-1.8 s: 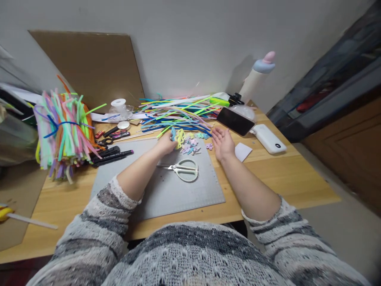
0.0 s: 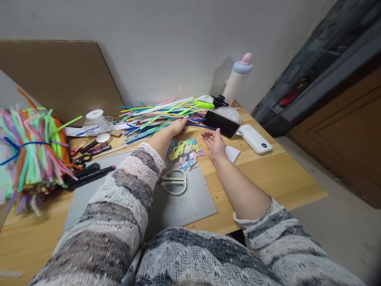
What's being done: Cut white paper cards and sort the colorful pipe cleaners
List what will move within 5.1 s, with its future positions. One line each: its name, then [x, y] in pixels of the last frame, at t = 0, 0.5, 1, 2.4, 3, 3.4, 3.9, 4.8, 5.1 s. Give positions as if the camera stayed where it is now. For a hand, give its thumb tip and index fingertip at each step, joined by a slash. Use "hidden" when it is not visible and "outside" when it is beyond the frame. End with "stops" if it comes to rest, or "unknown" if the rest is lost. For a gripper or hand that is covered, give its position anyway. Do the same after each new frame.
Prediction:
white-handled scissors: [170, 181] [170, 181] [170, 181] [170, 181] [160, 187] [117, 182] [85, 160] [97, 154] [100, 152]
pile of short pastel pipe cleaner pieces: [185, 153] [185, 153] [192, 152] [212, 149] stops
left hand: [190, 116]/[190, 123] [184, 144]/[180, 127] [191, 169]/[186, 138] [154, 192]/[152, 168] [136, 194]/[138, 186] [121, 187]/[121, 176] [85, 165]/[81, 159] [122, 133]/[126, 128] [111, 133]/[114, 128]
right hand: [219, 127]/[206, 132] [216, 127]/[204, 134] [214, 127]/[200, 131] [183, 162]/[179, 158] [165, 196]/[169, 192] [129, 208]/[124, 193] [144, 191]/[139, 188] [140, 198]/[137, 197] [139, 198]/[137, 198]

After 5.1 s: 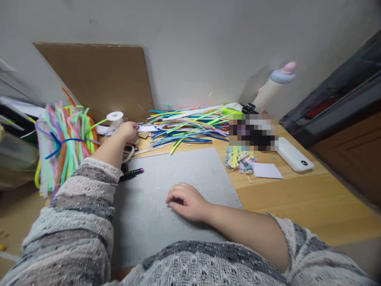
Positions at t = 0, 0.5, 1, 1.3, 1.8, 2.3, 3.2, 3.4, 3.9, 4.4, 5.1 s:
long white paper strip: [122, 130] [122, 130] [127, 127] [122, 130] [124, 129] [118, 134] [109, 178] [117, 249] [141, 257] [124, 268] [130, 254]
left hand: [137, 133]/[140, 128] [132, 132]/[129, 128] [144, 132]/[145, 126] [146, 130]/[145, 125] [149, 124]/[139, 109] [145, 118]/[146, 117] [89, 167]/[80, 167] [107, 229]/[101, 223] [89, 284]/[85, 271] outside/[101, 279] outside/[107, 272]
right hand: [170, 205]/[168, 205] [170, 206]/[168, 206] [170, 205]/[168, 206] [170, 205]/[168, 206] [170, 205]/[168, 206] [170, 205]/[168, 206] [188, 195]/[190, 178] [170, 233]/[158, 214] [178, 239]/[166, 230] [159, 255]/[145, 254] [166, 252]/[142, 257]

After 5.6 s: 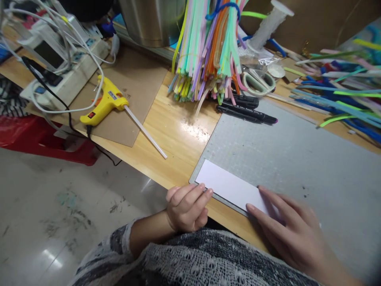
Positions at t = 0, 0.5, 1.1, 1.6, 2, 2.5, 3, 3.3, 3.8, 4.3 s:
long white paper strip: [253, 196] [252, 197] [250, 196] [254, 199] [260, 203] [259, 202] [259, 203] [258, 201] [264, 205] [301, 230]
left hand: [206, 212]/[212, 192] [206, 212]/[212, 192] [212, 202]/[211, 193] [205, 181]/[212, 169] [209, 186]/[207, 182] [209, 187]/[209, 184] [198, 183]/[214, 179] [218, 206]/[221, 186] [210, 190]/[216, 178] [252, 219]/[280, 215]
right hand: [268, 220]/[250, 205] [268, 220]/[248, 206] [266, 220]/[248, 207] [262, 220]/[254, 202] [267, 221]/[258, 205] [266, 220]/[256, 205] [266, 221]/[256, 205] [265, 220]/[257, 203] [272, 219]/[274, 201] [314, 236]/[306, 227]

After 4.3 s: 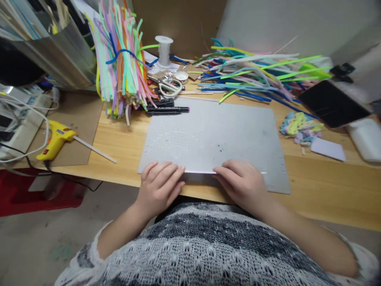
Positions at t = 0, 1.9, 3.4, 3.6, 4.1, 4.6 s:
long white paper strip: [208, 173] [235, 156] [237, 150] stops
small white paper card: [328, 149] [328, 149] [328, 149] [326, 147] [324, 154] [245, 172]
left hand: [181, 180]/[186, 168] [200, 169]/[197, 150] [214, 172]/[219, 147] [213, 171]/[214, 147] [212, 167]/[212, 148] [231, 172]/[237, 169]
right hand: [217, 174]/[215, 171] [276, 166]/[291, 141] [360, 142]/[359, 131] [332, 155]/[330, 144] [364, 162]/[315, 158] [264, 175]/[232, 173]

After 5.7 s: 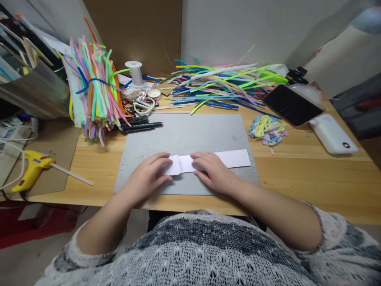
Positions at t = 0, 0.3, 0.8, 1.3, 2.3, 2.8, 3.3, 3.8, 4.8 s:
small white paper card: [169, 166] [180, 164] [178, 164] [170, 165] [159, 173] [165, 166] [172, 165] [173, 164] [178, 165]
left hand: [171, 176]/[172, 163] [184, 175]/[185, 163] [181, 174]/[185, 163] [171, 175]/[177, 164] [160, 171]/[163, 159] [173, 176]/[176, 160] [175, 173]/[182, 164] [176, 172]/[184, 165] [180, 173]/[187, 166]
right hand: [196, 172]/[192, 167] [196, 171]/[191, 158] [193, 170]/[189, 156] [193, 171]/[188, 158] [194, 171]/[190, 163] [194, 172]/[190, 164] stops

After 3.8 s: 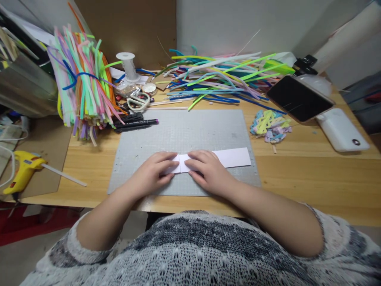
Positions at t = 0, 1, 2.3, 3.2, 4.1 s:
right hand: [191, 172]/[185, 166] [190, 172]/[186, 167] [188, 172]/[184, 164] [188, 171]/[184, 154] [186, 173]/[184, 157]

